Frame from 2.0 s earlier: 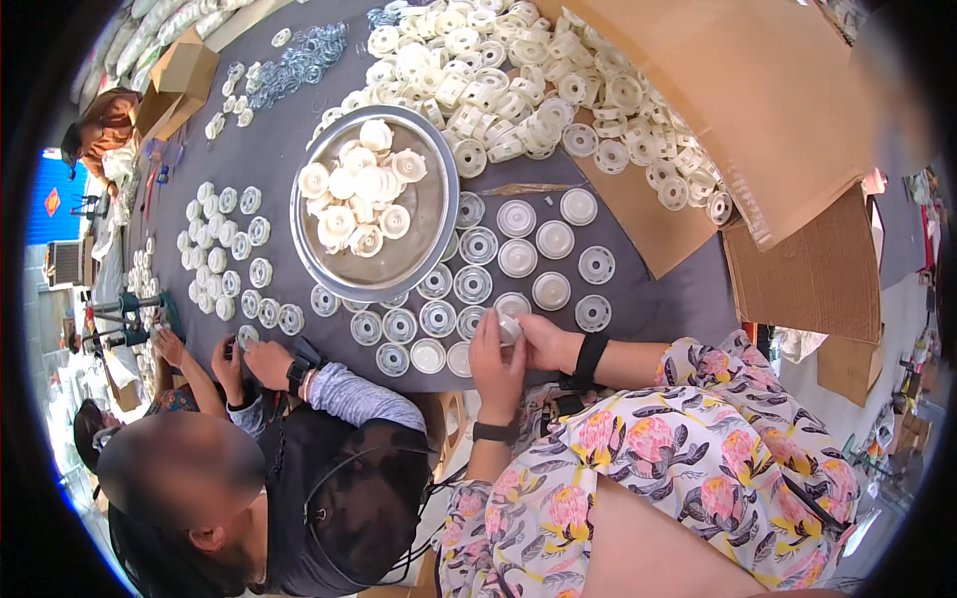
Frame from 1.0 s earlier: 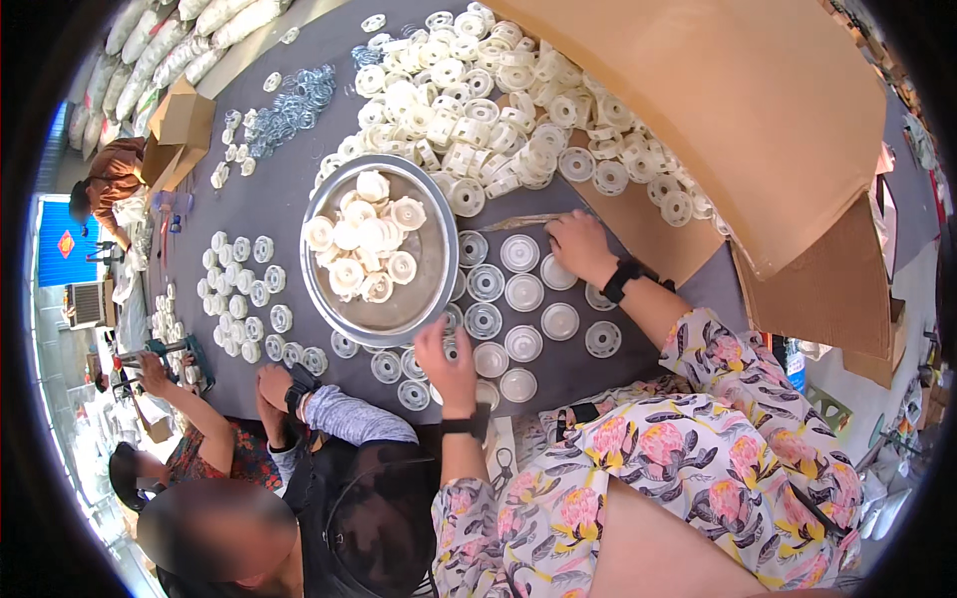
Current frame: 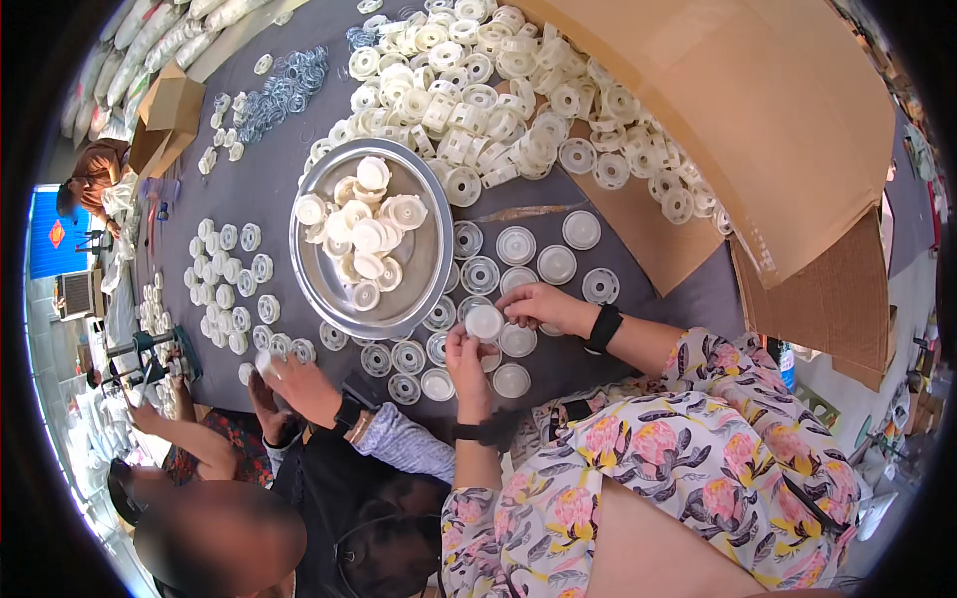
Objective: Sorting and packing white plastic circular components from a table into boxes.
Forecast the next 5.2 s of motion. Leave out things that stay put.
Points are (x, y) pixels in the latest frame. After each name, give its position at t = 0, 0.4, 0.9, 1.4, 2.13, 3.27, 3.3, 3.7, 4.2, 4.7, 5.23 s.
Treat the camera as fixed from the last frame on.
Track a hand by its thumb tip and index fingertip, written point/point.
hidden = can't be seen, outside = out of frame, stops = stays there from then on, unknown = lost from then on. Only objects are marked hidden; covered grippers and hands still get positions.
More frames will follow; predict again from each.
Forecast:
white plastic cap: hidden hidden hidden (364, 248) (365, 300) (466, 281) stops
white plastic cap: hidden hidden hidden hidden hidden hidden hidden hidden (442, 362) (430, 321) (431, 315)
left hand: (471, 334)/(470, 322) (484, 336)/(463, 315) (485, 347)/(476, 328) (375, 257)/(337, 243) (345, 286)/(366, 277) (476, 295)/(448, 277) (475, 299)/(449, 280) (470, 314)/(462, 289) (429, 347)/(424, 341) (444, 327)/(409, 317) (442, 322)/(422, 318)
right hand: (506, 313)/(495, 308) (491, 316)/(491, 320) (510, 311)/(504, 315) (538, 302)/(535, 309) (542, 306)/(538, 312) (548, 301)/(543, 309) (548, 301)/(543, 309) (545, 303)/(541, 310) (544, 308)/(540, 317) stops

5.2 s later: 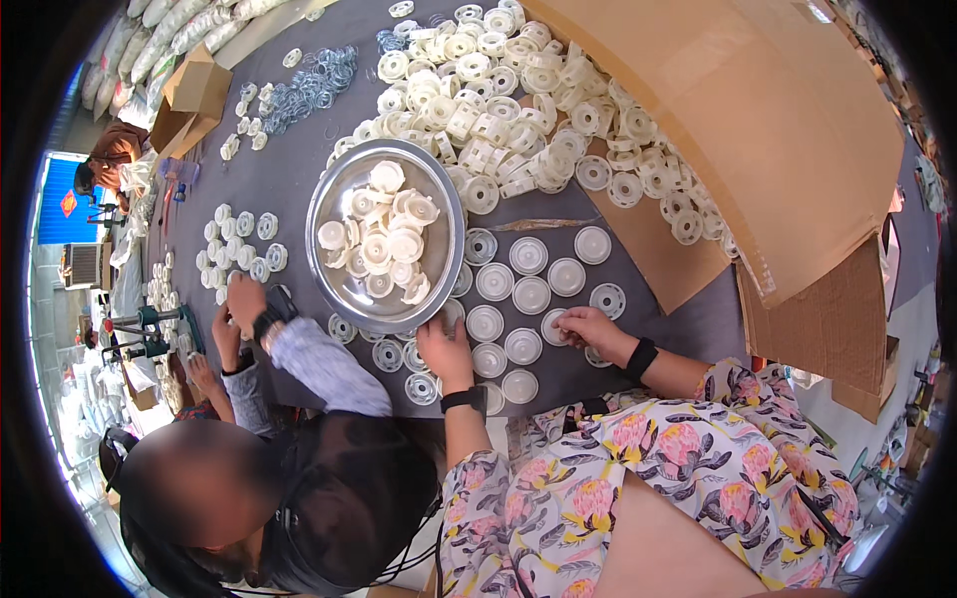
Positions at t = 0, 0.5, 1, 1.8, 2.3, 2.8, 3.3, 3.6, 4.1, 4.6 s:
white plastic cap: hidden (417, 288) (447, 353) stops
white plastic cap: hidden hidden hidden hidden (411, 250) (423, 263) (396, 314) (429, 364) (422, 354) (422, 354)
left hand: (458, 322)/(439, 316) (425, 292)/(409, 280) (446, 356)/(426, 349) (463, 358)/(442, 345) (439, 271)/(410, 247) (437, 267)/(414, 249) (372, 306)/(381, 287) (438, 365)/(418, 358) (430, 366)/(403, 372) (423, 385)/(391, 382)

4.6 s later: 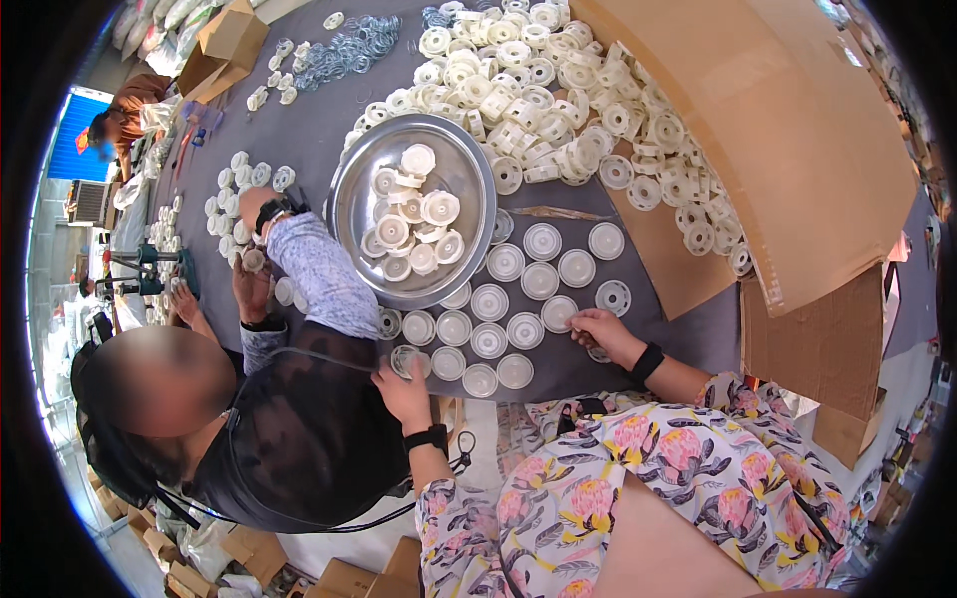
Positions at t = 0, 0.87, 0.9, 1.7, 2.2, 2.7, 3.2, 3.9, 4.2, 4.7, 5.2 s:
white plastic cap: hidden hidden hidden (418, 260) (381, 323) (380, 322) (386, 323) hidden hidden hidden hidden
white plastic cap: hidden hidden hidden hidden hidden hidden hidden hidden (423, 234) (431, 233) (420, 257)
left hand: (416, 360)/(383, 353) (416, 370)/(392, 358) (416, 369)/(393, 358) (416, 270)/(404, 257) (373, 328)/(372, 328) (385, 324)/(363, 324) (395, 326)/(372, 326) (413, 261)/(394, 246) (437, 257)/(423, 238) (420, 239)/(420, 232) (425, 265)/(410, 259)
right hand: (573, 319)/(570, 325) (573, 317)/(569, 323) (573, 316)/(569, 323) (578, 315)/(574, 321) (578, 315)/(574, 322) (579, 315)/(576, 322) (578, 315)/(578, 321) (582, 313)/(579, 320) (578, 320)/(574, 326) (547, 296)/(540, 306) (514, 222)/(514, 261)

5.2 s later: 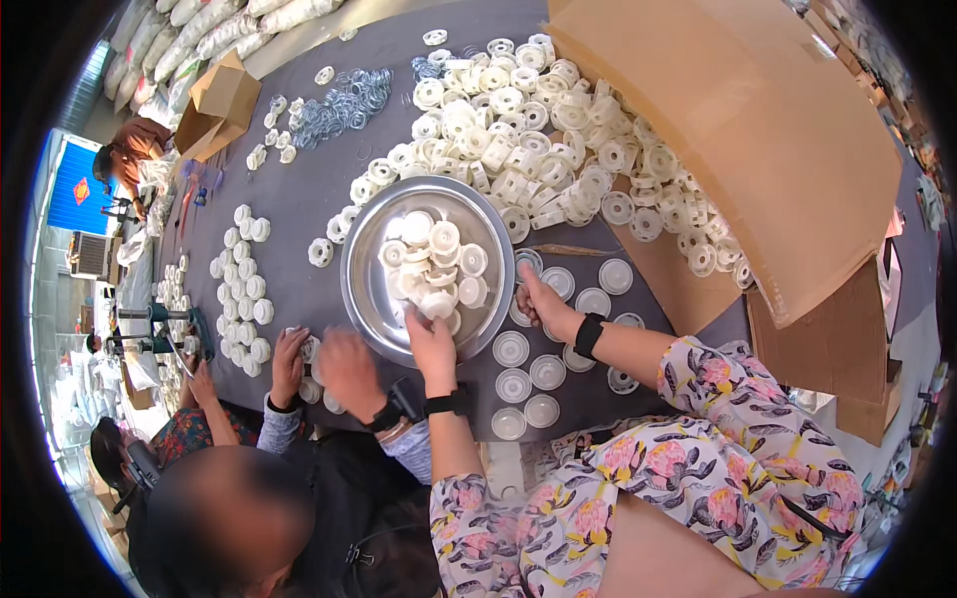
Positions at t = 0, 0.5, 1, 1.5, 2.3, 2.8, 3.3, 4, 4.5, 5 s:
round metal tray: (428, 271) (436, 256) (443, 180) (446, 194) stops
white plastic cap: (434, 305) (430, 316) (467, 335) (485, 296) (499, 308) stops
white plastic cap: hidden hidden hidden hidden hidden hidden (416, 252) (518, 271) (527, 265) (527, 265)
left hand: (439, 317)/(424, 311) (452, 319)/(413, 298) (480, 345)/(454, 331) (494, 302)/(472, 283) (503, 321)/(486, 300) (509, 304)/(500, 287) (419, 254)/(403, 240) (521, 279)/(504, 256) (428, 238)/(415, 229) (417, 266)/(420, 264)
right hand: (518, 269)/(521, 305) (497, 281)/(504, 287) (492, 211)/(494, 226) (533, 201)/(528, 236) (605, 282)/(597, 294) (626, 278)/(621, 275) (614, 312)/(605, 308) (619, 303)/(608, 307) stops

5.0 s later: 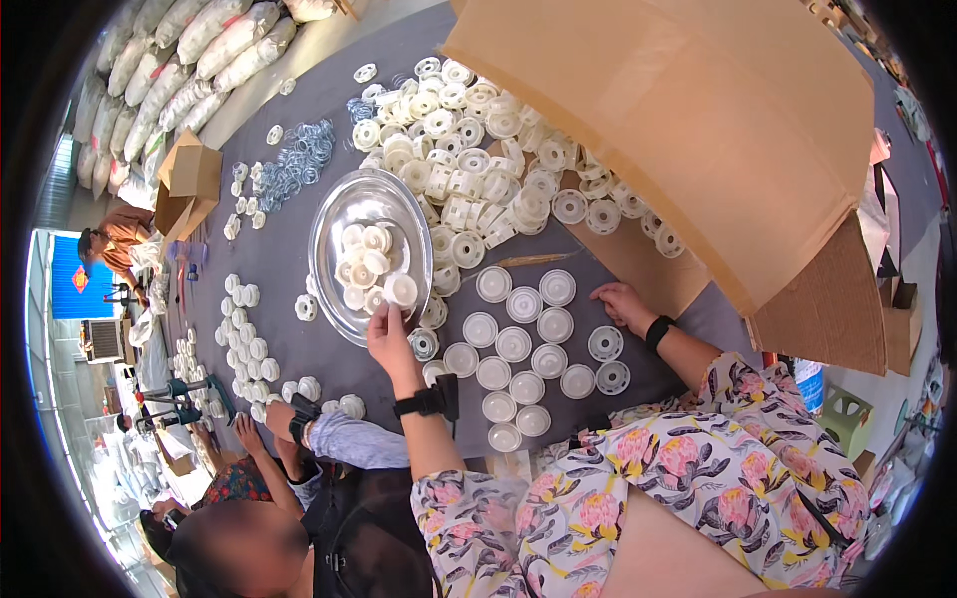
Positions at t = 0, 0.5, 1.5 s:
white plastic cap: (399, 290) (422, 344) hidden
left hand: (391, 304)/(395, 300) (408, 356)/(412, 353) (527, 338)/(526, 330)
right hand: (602, 294)/(592, 299) (605, 290)/(596, 296) (630, 318)/(622, 323)

